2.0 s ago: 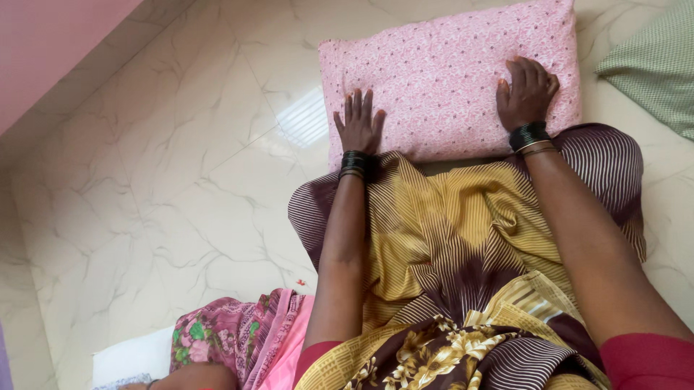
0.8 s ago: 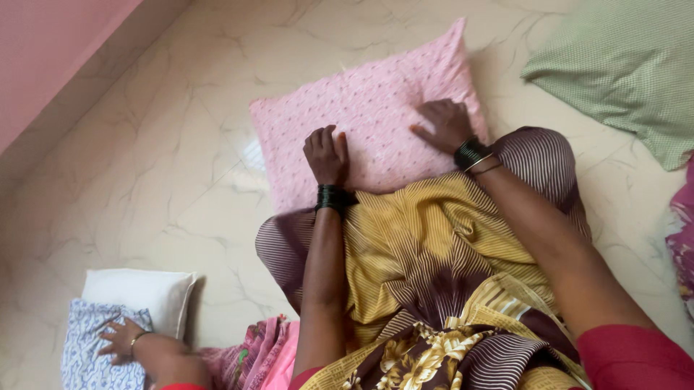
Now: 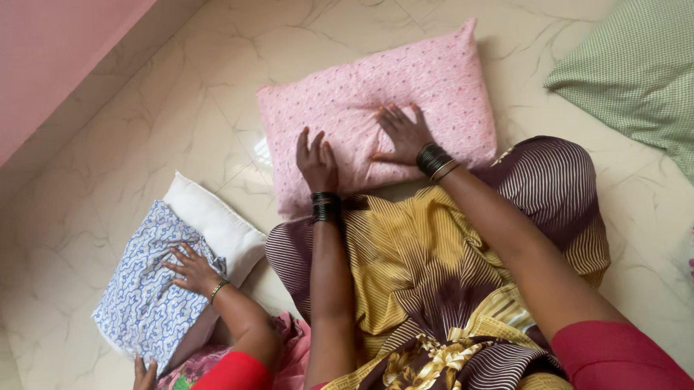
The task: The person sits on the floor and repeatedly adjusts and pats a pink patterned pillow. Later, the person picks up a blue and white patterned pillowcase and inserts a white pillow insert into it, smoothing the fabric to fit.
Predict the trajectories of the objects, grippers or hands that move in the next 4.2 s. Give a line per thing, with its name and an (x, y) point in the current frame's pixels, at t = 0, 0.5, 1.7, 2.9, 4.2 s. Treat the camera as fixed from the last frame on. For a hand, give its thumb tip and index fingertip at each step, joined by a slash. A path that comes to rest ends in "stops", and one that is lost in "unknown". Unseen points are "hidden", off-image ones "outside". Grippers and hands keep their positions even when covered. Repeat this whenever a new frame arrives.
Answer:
pink patterned pillow: (377, 119) (458, 69) (446, 60) (587, 32) (536, 59)
white pillow insert: (211, 233) (196, 246) (286, 154) (268, 183) (270, 182)
blue and white patterned pillowcase: (154, 284) (147, 293) (239, 163) (238, 173) (312, 210)
green checked pillow: (637, 74) (637, 74) outside outside hidden
left hand: (324, 144)/(322, 134) (234, 225)/(182, 239) (302, 170)/(288, 146) (329, 163)/(317, 139) (334, 182)/(350, 169)
right hand: (372, 159)/(379, 113) (439, 108)/(461, 64) (676, 118)/outside (599, 77)/(581, 56) (396, 291)/(378, 279)

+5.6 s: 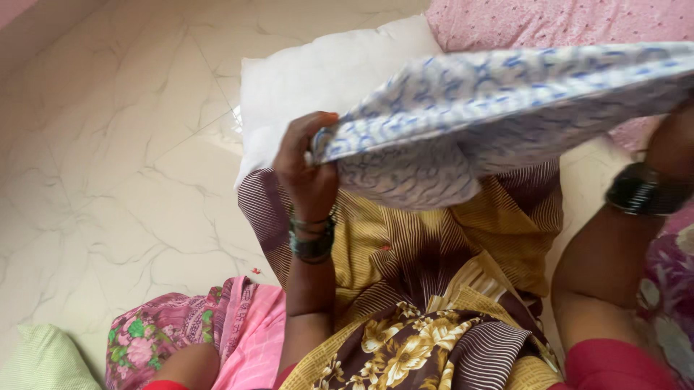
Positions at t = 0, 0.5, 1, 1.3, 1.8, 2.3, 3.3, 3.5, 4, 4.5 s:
white pillow insert: (331, 87) (331, 87) (331, 87) (331, 87) (331, 87) (331, 87) (331, 87) (331, 87) (331, 87) (369, 135)
blue and white patterned pillowcase: (477, 114) (352, 159) (288, 104) (338, 129) (313, 137) (336, 147) (402, 140) (404, 84) (315, 70) (362, 56)
left hand: (331, 139)/(332, 122) (88, 113)/(83, 95) (284, 25)/outside (324, 120)/(314, 106) (337, 126)/(325, 118) (376, 182)/(375, 185) (260, 153)/(274, 127) (222, 34)/(228, 19) (155, 65)/(148, 17) (315, 118)/(308, 107)

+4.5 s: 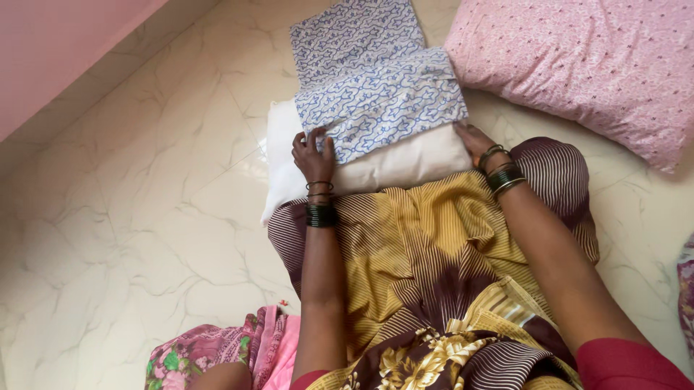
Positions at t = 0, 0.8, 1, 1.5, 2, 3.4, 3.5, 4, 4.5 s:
white pillow insert: (380, 157) (614, 54) (589, 81) (535, 170) (543, 149) (550, 141) (549, 141) (538, 133) (523, 149)
blue and white patterned pillowcase: (371, 81) (370, 96) (381, 100) (383, 83) (371, 120) (365, 123) (365, 125) (362, 170) (365, 166)
left hand: (328, 142)/(320, 132) (327, 148)/(318, 133) (328, 146)/(328, 134) (356, 154)/(348, 132) (408, 200)/(407, 169) (434, 195)/(437, 197) (444, 199)/(441, 206) (475, 235)/(467, 232) (468, 230)/(460, 227)
right hand: (449, 129)/(450, 131) (577, 63)/(593, 5) (545, 171)/(506, 134) (430, 231)/(396, 213) (387, 156)/(381, 145) (441, 192)/(419, 162) (439, 194)/(422, 175) (436, 174)/(422, 159) (528, 110)/(548, 88)

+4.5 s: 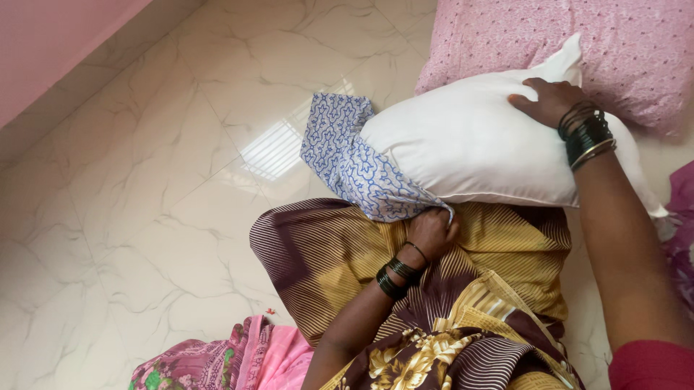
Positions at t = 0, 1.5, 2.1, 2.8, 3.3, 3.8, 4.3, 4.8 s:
white pillow insert: (504, 141) (512, 195) (516, 218) (527, 214) (521, 205) (531, 200) (539, 198) (510, 189)
blue and white patterned pillowcase: (352, 165) (357, 196) (360, 191) (435, 99) (442, 106) (428, 106) (433, 119) (449, 110)
left hand: (456, 222)/(448, 220) (396, 86)/(412, 80) (406, 82)/(407, 78) (433, 133)/(441, 112) (397, 176)/(390, 175) (389, 177)/(387, 161) (454, 189)/(448, 190) (472, 206)/(456, 209)
right hand: (507, 103)/(525, 82) (565, 82)/(574, 41) (421, 139)/(414, 116) (451, 90)/(455, 68) (464, 98)/(467, 70) (396, 174)/(388, 149) (413, 143)/(407, 124) (426, 105)/(427, 86)

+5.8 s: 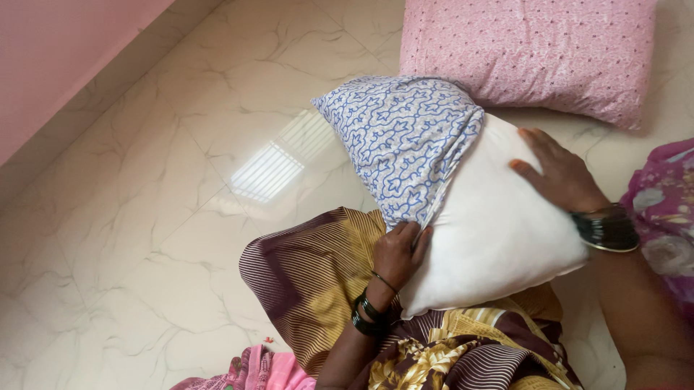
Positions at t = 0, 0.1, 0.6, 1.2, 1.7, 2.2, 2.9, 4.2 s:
white pillow insert: (477, 206) (480, 204) (431, 203) (384, 208) (373, 203) (391, 254) (345, 252) (404, 233)
blue and white patterned pillowcase: (401, 139) (399, 136) (372, 129) (370, 80) (335, 102) (336, 148) (306, 159) (354, 156)
left hand: (428, 230)/(417, 239) (426, 231)/(415, 240) (372, 217)/(365, 217) (317, 172)/(310, 173) (321, 175)/(313, 168) (371, 223)/(361, 228) (286, 249)/(271, 231) (316, 261)/(304, 248)
right hand: (513, 169)/(518, 139) (529, 160)/(528, 147) (464, 176)/(459, 144) (384, 234)/(344, 193) (355, 220)/(341, 179) (344, 187)/(336, 174) (363, 205)/(370, 186) (449, 196)/(444, 171)

